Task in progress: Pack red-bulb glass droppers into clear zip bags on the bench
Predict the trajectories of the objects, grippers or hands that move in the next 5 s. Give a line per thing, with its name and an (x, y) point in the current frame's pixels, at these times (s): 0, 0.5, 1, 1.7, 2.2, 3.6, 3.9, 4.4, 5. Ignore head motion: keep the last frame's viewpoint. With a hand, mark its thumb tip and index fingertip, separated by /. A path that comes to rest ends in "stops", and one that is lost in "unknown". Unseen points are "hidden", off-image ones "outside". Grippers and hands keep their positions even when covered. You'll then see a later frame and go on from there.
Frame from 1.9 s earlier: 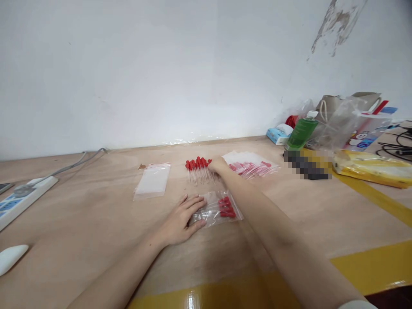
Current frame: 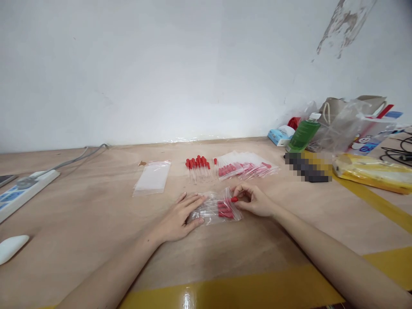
clear zip bag: (217, 207) (216, 205) (217, 205) (234, 172) (225, 166) stops
clear zip bag: (153, 177) (153, 177) (153, 177) (154, 175) (153, 176) (204, 209) stops
red-bulb glass dropper: (225, 202) (217, 198) hidden hidden hidden hidden hidden hidden hidden
red-bulb glass dropper: (216, 166) (216, 166) (216, 166) (216, 166) hidden (236, 156) (239, 186) stops
left hand: (203, 220)/(208, 197) (202, 219)/(208, 197) (203, 219)/(209, 201) (162, 181)/(157, 172) (159, 184)/(153, 179) (190, 216)/(199, 209) (195, 219)/(202, 202) (195, 219)/(202, 200) unknown
right hand: (234, 203)/(236, 198) (227, 192)/(228, 200) (232, 185)/(231, 187) (254, 167)/(255, 169) (226, 169)/(229, 169) (236, 147)/(238, 143) (249, 174)/(251, 173) (247, 176)/(250, 176) (245, 178)/(248, 176)

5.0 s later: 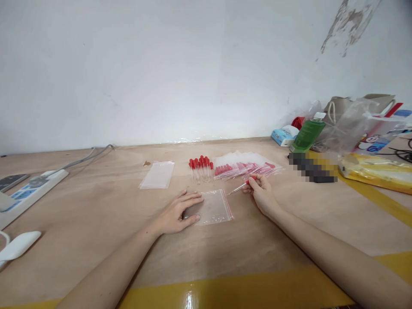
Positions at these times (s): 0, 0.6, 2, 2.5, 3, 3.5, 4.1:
clear zip bag: (209, 207) (209, 207) (215, 202) stops
red-bulb glass dropper: (241, 186) (220, 200) (216, 207) stops
red-bulb glass dropper: hidden hidden hidden (212, 164) (220, 163) (248, 181) (238, 191)
right hand: (249, 177)/(251, 176) (230, 200)/(231, 197) (224, 171)/(220, 173) (207, 167)/(209, 165) (216, 162)/(215, 160) (247, 180)/(255, 167) (243, 190)/(246, 187)

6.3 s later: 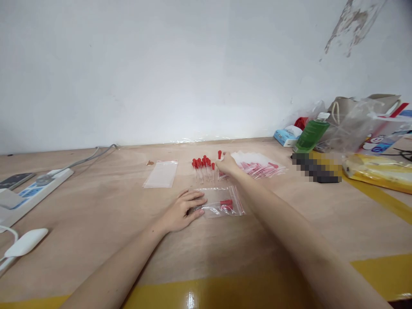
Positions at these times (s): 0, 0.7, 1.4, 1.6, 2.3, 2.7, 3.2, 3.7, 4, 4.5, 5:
red-bulb glass dropper: (219, 163) (250, 185) (231, 196) (223, 199) hidden hidden hidden hidden hidden hidden hidden
red-bulb glass dropper: hidden hidden hidden hidden hidden hidden (248, 172) (246, 184) (231, 192) (222, 196) (217, 198)
right hand: (218, 164)/(219, 156) (249, 181)/(262, 177) (239, 194)/(242, 192) (234, 197)/(237, 196) (221, 173)/(220, 175) unknown

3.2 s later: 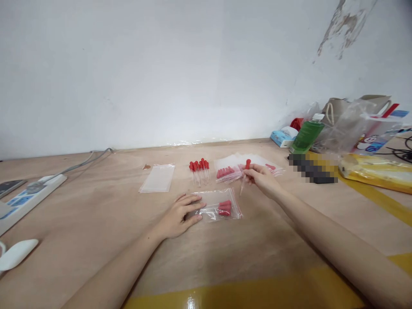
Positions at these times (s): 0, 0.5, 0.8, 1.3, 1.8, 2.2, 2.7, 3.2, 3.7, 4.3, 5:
red-bulb glass dropper: (245, 174) (244, 186) (229, 195) (220, 199) (215, 201) hidden hidden hidden hidden hidden hidden
red-bulb glass dropper: hidden hidden hidden hidden hidden hidden hidden hidden (247, 183) (228, 196) (218, 197)
left hand: (200, 216)/(207, 204) (200, 216)/(206, 202) (200, 217)/(204, 192) (201, 216)/(204, 194) (201, 216)/(205, 194) (201, 217)/(207, 203) (201, 218)/(207, 204) (201, 217)/(207, 204) (201, 218)/(206, 200) stops
right hand: (243, 171)/(243, 169) (246, 182)/(252, 180) (237, 195)/(236, 191) (232, 197)/(228, 193) (230, 201)/(227, 197) (236, 183)/(233, 183) (210, 172)/(210, 170) unknown

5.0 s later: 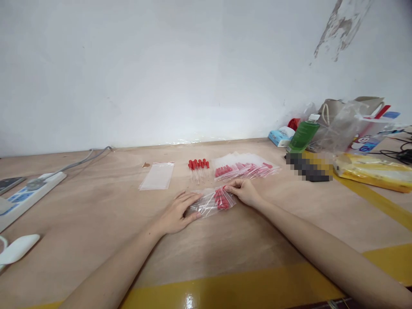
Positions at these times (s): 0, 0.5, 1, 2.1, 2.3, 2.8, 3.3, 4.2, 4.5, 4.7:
clear zip bag: (212, 202) (212, 202) (213, 202) (236, 166) (232, 161) (226, 162) (226, 161) hidden hidden hidden
clear zip bag: (156, 177) (156, 177) (156, 177) (156, 177) (159, 175) (158, 175) (183, 199) (188, 201) stops
red-bulb glass dropper: hidden hidden hidden hidden hidden hidden (208, 170) (210, 177) (211, 183) (211, 181)
left hand: (200, 214)/(204, 196) (201, 213)/(207, 199) (201, 214)/(207, 199) (179, 188)/(176, 178) (165, 182)/(160, 174) (162, 184)/(163, 181) (173, 214)/(183, 201) (175, 212)/(185, 200) stops
right hand: (225, 187)/(225, 190) (227, 191)/(225, 191) (230, 192)/(225, 192) (255, 161)/(255, 165) (244, 154)/(249, 159) (228, 165)/(231, 165) (211, 184)/(209, 181) (208, 175)/(212, 175) (206, 177)/(207, 176) (206, 180)/(207, 177)

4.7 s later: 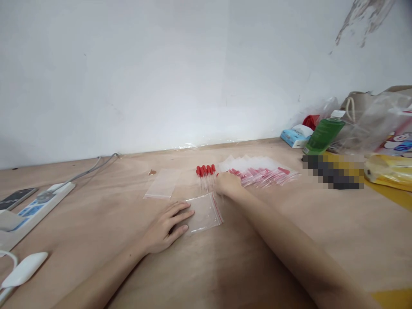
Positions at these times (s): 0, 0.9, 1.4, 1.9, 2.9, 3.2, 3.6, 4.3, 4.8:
clear zip bag: (201, 215) (215, 217) (217, 216) (216, 217) (219, 212) stops
red-bulb glass dropper: (221, 189) (250, 190) (232, 212) (228, 214) (216, 216) (214, 220) stops
red-bulb glass dropper: hidden hidden hidden hidden hidden hidden hidden (255, 190) (249, 197)
left hand: (185, 226)/(195, 212) (195, 225)/(201, 203) (198, 231)/(202, 204) (200, 232)/(203, 205) (198, 225)/(205, 211) (197, 222)/(205, 212) (197, 224)/(204, 211) (197, 226)/(207, 216) (198, 225)/(206, 212)
right hand: (215, 187)/(216, 184) (244, 191)/(255, 174) (242, 209)/(248, 203) (238, 219)/(245, 209) (230, 204)/(228, 204) (237, 190)/(234, 189) (214, 174)/(215, 171) (252, 187)/(261, 172) (248, 194)/(258, 187)

